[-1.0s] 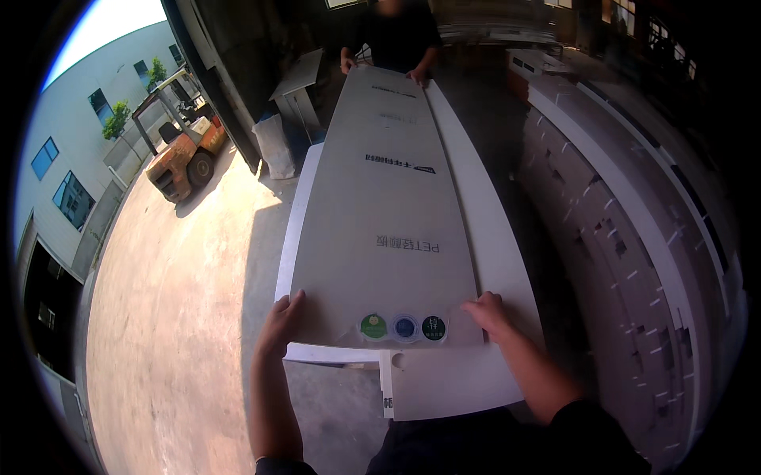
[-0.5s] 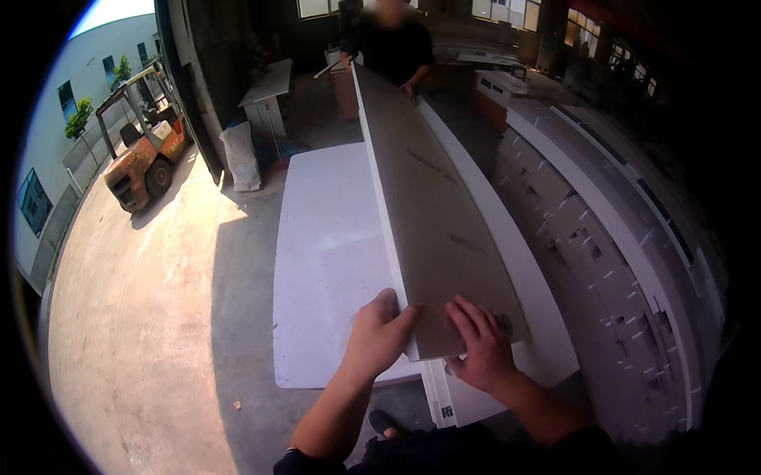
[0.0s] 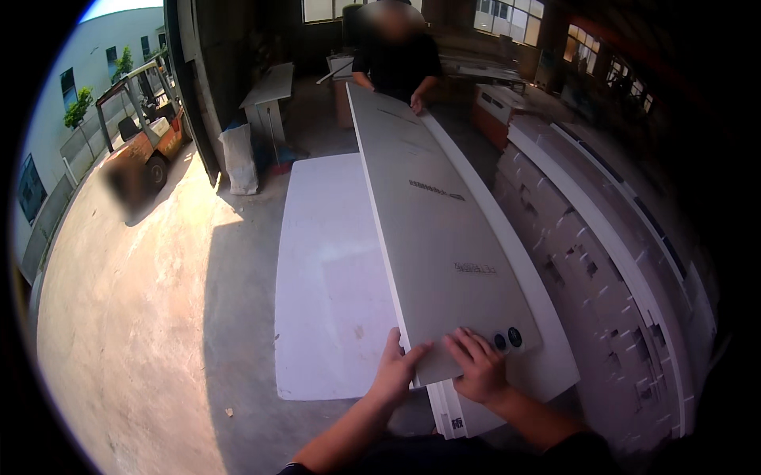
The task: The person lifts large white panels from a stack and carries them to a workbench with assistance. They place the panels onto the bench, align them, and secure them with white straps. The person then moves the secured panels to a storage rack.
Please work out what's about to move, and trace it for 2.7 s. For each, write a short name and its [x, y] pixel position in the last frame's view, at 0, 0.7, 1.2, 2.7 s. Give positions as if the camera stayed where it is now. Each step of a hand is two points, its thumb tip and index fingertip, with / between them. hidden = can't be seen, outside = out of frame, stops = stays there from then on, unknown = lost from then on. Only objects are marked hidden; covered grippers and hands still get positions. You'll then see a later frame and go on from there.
long white panel with printed logos: [438, 223] [375, 210] [323, 253] [331, 287]
left hand: [425, 342]/[418, 331] [272, 341]/[280, 323] [252, 368]/[255, 363] [286, 410]/[268, 401]
right hand: [460, 370]/[449, 339] [464, 305]/[461, 298] [378, 355]/[391, 345] [367, 417]/[386, 402]

